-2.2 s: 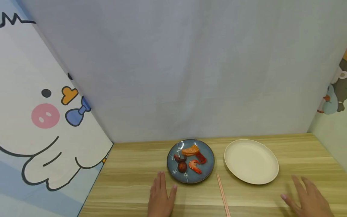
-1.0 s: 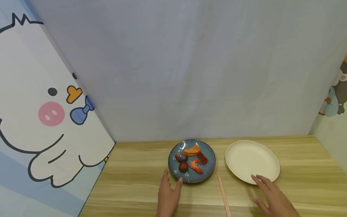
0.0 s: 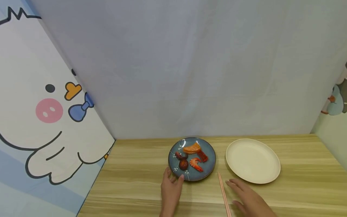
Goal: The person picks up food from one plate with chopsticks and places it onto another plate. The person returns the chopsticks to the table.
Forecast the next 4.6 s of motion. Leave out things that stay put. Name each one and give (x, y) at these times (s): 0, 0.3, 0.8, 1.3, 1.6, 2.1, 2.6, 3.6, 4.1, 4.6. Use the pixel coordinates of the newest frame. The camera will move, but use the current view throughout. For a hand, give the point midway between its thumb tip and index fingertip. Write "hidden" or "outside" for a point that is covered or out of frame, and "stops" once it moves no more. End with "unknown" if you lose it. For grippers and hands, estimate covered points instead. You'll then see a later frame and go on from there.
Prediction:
pair of pink chopsticks: (224, 195) (224, 195) (224, 195) (225, 196) (225, 197) (225, 198) (224, 198) (226, 204) (223, 207) (213, 205)
right hand: (224, 187) (220, 189) (218, 192) (213, 199) (213, 201) (214, 197) (217, 194) (220, 199) (219, 199) (216, 195)

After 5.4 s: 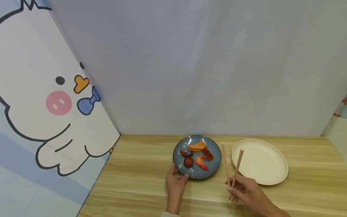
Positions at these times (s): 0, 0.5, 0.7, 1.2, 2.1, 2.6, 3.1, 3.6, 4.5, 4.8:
pair of pink chopsticks: (232, 177) (234, 174) (240, 172) (251, 183) (251, 183) (248, 184) (245, 184) (244, 185) (238, 180) (233, 178)
right hand: (222, 181) (222, 181) (223, 181) (221, 183) (222, 177) (220, 179) (221, 176) (219, 176) (215, 169) (210, 168)

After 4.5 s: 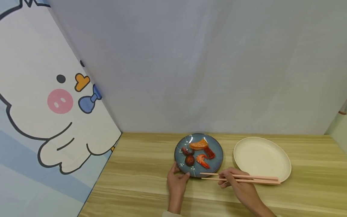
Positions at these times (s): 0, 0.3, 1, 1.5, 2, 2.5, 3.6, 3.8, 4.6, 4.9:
pair of pink chopsticks: (240, 178) (235, 176) (229, 171) (223, 168) (221, 167) (217, 166) (211, 164) (209, 164) (206, 160) (208, 158)
right hand: (216, 168) (212, 167) (205, 163) (201, 161) (199, 161) (197, 160) (193, 158) (192, 158) (190, 156) (192, 153)

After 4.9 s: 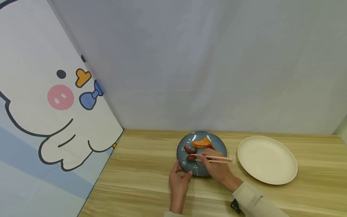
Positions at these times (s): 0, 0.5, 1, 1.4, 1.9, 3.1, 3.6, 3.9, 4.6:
pair of pink chopsticks: (211, 159) (220, 156) (227, 156) (234, 158) (242, 158) (256, 162) (264, 162) (271, 162) (282, 162)
round brown mushroom: (191, 157) (192, 159) (195, 159) (199, 158) (205, 156) (217, 155) (223, 154) (227, 152) (237, 150)
right hand: (194, 153) (201, 149) (208, 148) (212, 149) (218, 148) (232, 149) (238, 149) (243, 147) (252, 147)

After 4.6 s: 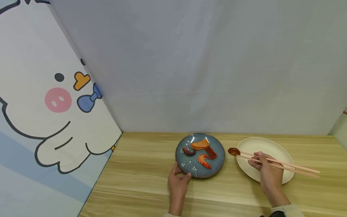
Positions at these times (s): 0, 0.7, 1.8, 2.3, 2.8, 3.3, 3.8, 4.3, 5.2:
pair of pink chopsticks: (278, 163) (292, 166) (301, 165) (303, 165) (307, 164) (307, 161) (304, 159) (301, 158) (301, 160)
round brown mushroom: (234, 151) (246, 151) (258, 149) (261, 150) (265, 149) (267, 147) (265, 146) (265, 146) (259, 148)
right hand: (249, 149) (262, 149) (272, 148) (276, 149) (280, 148) (280, 145) (276, 144) stops

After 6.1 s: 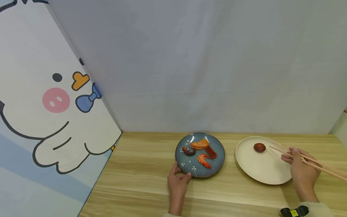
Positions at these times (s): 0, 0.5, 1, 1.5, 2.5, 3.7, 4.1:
pair of pink chopsticks: (309, 163) (310, 164) (305, 164) (296, 166) (279, 169) (258, 171) (253, 171)
right hand: (283, 144) (280, 143) (273, 144) (265, 145) (248, 150) (231, 155) (227, 155)

